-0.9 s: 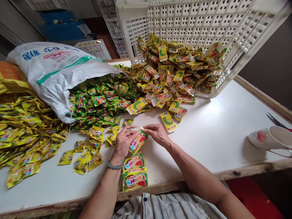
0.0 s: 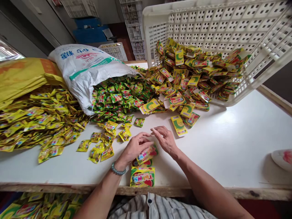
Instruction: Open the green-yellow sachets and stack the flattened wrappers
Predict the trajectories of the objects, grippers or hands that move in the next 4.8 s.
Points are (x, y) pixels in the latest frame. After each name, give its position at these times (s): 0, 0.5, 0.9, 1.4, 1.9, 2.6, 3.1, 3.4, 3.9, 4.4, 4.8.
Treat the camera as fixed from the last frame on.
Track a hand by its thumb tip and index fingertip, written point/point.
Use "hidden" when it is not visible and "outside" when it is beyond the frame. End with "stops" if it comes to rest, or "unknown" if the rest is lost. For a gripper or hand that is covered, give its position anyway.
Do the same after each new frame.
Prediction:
yellow-green Twins candy box: (179, 125) (179, 125) (179, 125) (179, 125) (179, 125) (167, 123) (156, 132) (154, 136) (151, 139) (146, 137) (149, 137)
small green sachet: (139, 122) (138, 122) (153, 130) (162, 126) (187, 116) (190, 116) (171, 125) (166, 128) (161, 128) (156, 127) hidden
small yellow sachet: hidden (124, 127) (125, 129) (156, 125) (184, 117) (187, 117) (168, 125) (164, 129) (159, 129) (155, 128) hidden
left hand: (151, 142)/(148, 137) (129, 137)/(131, 134) (124, 128)/(124, 127) (160, 124)/(156, 122) (174, 119)/(173, 114) (169, 126)/(169, 123) (159, 129)/(157, 128) (159, 133)/(157, 130) (156, 134)/(153, 131) (151, 133)/(150, 129) (156, 133)/(153, 128)
right hand: (153, 131)/(150, 135) (142, 129)/(134, 124) (154, 130)/(151, 129) (160, 125)/(164, 123) (184, 112)/(181, 113) (187, 113)/(185, 113) (167, 124)/(167, 125) (162, 128)/(163, 126) (159, 129)/(159, 126) (156, 130)/(157, 127) (155, 127)/(156, 124)

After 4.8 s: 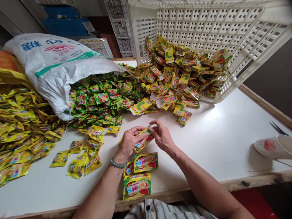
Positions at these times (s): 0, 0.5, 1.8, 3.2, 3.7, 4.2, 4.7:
yellow-green Twins candy box: (143, 141) (142, 132) (141, 139) (161, 165) stops
small yellow sachet: hidden hidden hidden (128, 141) (152, 130) (151, 127) (155, 127)
small green sachet: hidden hidden hidden hidden (116, 120) (146, 130) (150, 131)
left hand: (150, 134)/(146, 129) (141, 126)/(138, 120) (142, 129)/(136, 127) (131, 142)/(126, 138) (127, 126)/(127, 122) (145, 127)/(144, 125) (152, 127)/(146, 124)
right hand: (149, 128)/(150, 125) (151, 125)/(152, 122) (148, 128)/(143, 133) (137, 147)/(136, 144) (150, 128)/(152, 125) (152, 126)/(152, 123) (152, 126)/(155, 121)

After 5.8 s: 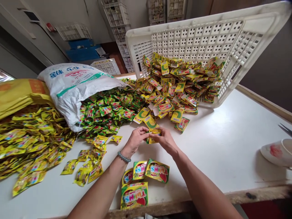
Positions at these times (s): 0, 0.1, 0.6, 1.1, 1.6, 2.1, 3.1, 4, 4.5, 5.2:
yellow-green Twins candy box: (150, 122) (149, 122) (150, 128) (147, 145) (140, 147) (142, 145) (140, 144) (140, 141) (140, 147) (141, 147)
small yellow sachet: (154, 135) (159, 131) (171, 123) (156, 134) (149, 133) (153, 132) (149, 133) hidden hidden hidden
small green sachet: (151, 139) (156, 134) (167, 125) hidden hidden hidden hidden hidden hidden hidden
left hand: (151, 133)/(148, 131) (149, 130)/(149, 125) (148, 133)/(151, 130) (152, 145)/(150, 141) (147, 146)/(147, 142) (146, 142)/(146, 137) (144, 140)/(143, 136) (140, 133)/(136, 128) (143, 139)/(139, 133) (143, 138)/(141, 133)
right hand: (151, 133)/(153, 129) (156, 129)/(157, 129) (169, 121)/(169, 120) (152, 135)/(152, 135) (148, 136)/(147, 131) (151, 132)/(154, 131) (150, 130)/(150, 134) (146, 134)/(147, 128) (144, 137)/(145, 128) (145, 136)/(145, 136)

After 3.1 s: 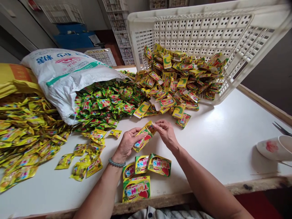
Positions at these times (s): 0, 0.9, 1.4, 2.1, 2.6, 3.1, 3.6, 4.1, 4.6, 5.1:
yellow-green Twins candy box: (129, 171) (129, 171) (129, 171) (129, 171) (129, 171) (129, 171) (129, 171) (129, 171) (130, 171) (137, 180)
yellow-green Twins candy box: (142, 164) (142, 164) (142, 164) (142, 164) (142, 164) (142, 164) (142, 164) (142, 164) (141, 166) (158, 160)
yellow-green Twins candy box: (160, 165) (160, 165) (160, 165) (160, 165) (160, 165) (160, 165) (160, 165) (160, 165) (160, 172) (168, 177)
yellow-green Twins candy box: (143, 138) (142, 136) (142, 141) (144, 142) (142, 142) (142, 141) (140, 140) (142, 142) (150, 165) hidden
left hand: (147, 135)/(145, 131) (142, 128)/(138, 122) (146, 133)/(141, 127) (146, 133)/(142, 127) (144, 134)/(144, 128) (143, 131)/(145, 127) (142, 130)/(142, 127) (144, 130)/(142, 125) (142, 181)/(137, 154) (146, 201)/(140, 173)
right hand: (152, 125)/(152, 128) (148, 128)/(149, 123) (146, 131)/(146, 123) (149, 130)/(147, 131) (149, 134)/(146, 133) (148, 132)/(144, 130) (147, 133)/(143, 131) (146, 133)/(144, 131) (151, 174)/(147, 148) (159, 161)/(166, 154)

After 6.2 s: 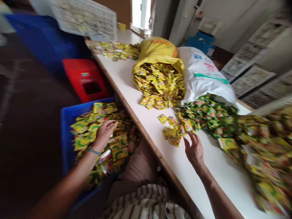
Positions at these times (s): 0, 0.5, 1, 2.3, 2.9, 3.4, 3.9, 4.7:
yellow-green Twins candy box: (227, 144) (227, 144) (227, 144) (227, 144) (227, 144) (229, 144) (224, 151) (212, 162)
small yellow sachet: hidden hidden (198, 135) (224, 164) (224, 164) (232, 168) stops
small green sachet: hidden hidden (215, 126) (240, 177) (227, 166) (234, 167) (232, 168) (234, 170)
left hand: (118, 123)/(115, 121) (172, 138)/(175, 134) (191, 137)/(194, 132) (233, 168)/(221, 159) (231, 170)/(221, 159) (229, 152)/(231, 142) (225, 152)/(226, 149) (225, 168)/(218, 161)
right hand: (183, 138)/(183, 132) (181, 131)/(179, 128) (209, 130)/(214, 124) (243, 175)/(234, 172) (229, 167)/(222, 163) (233, 170)/(232, 171) (230, 170)/(231, 168) (233, 170)/(230, 170)

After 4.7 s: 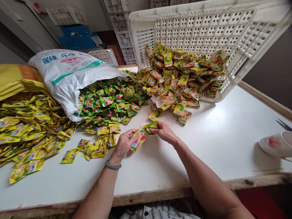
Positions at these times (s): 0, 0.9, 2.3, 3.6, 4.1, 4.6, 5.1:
yellow-green Twins candy box: (138, 139) (140, 139) (139, 144) (141, 142) (139, 143) (138, 147) (146, 153)
left hand: (142, 135)/(141, 131) (143, 137)/(141, 131) (142, 134)/(136, 129) (142, 135)/(141, 126) (140, 132)/(141, 130) (141, 133)/(138, 127) (132, 125)/(132, 119)
right hand: (148, 129)/(151, 129) (146, 128)/(149, 129) (141, 132)/(143, 135) (144, 132)/(141, 131) (145, 134)/(141, 135) (141, 135)/(137, 132) (150, 121)/(149, 117)

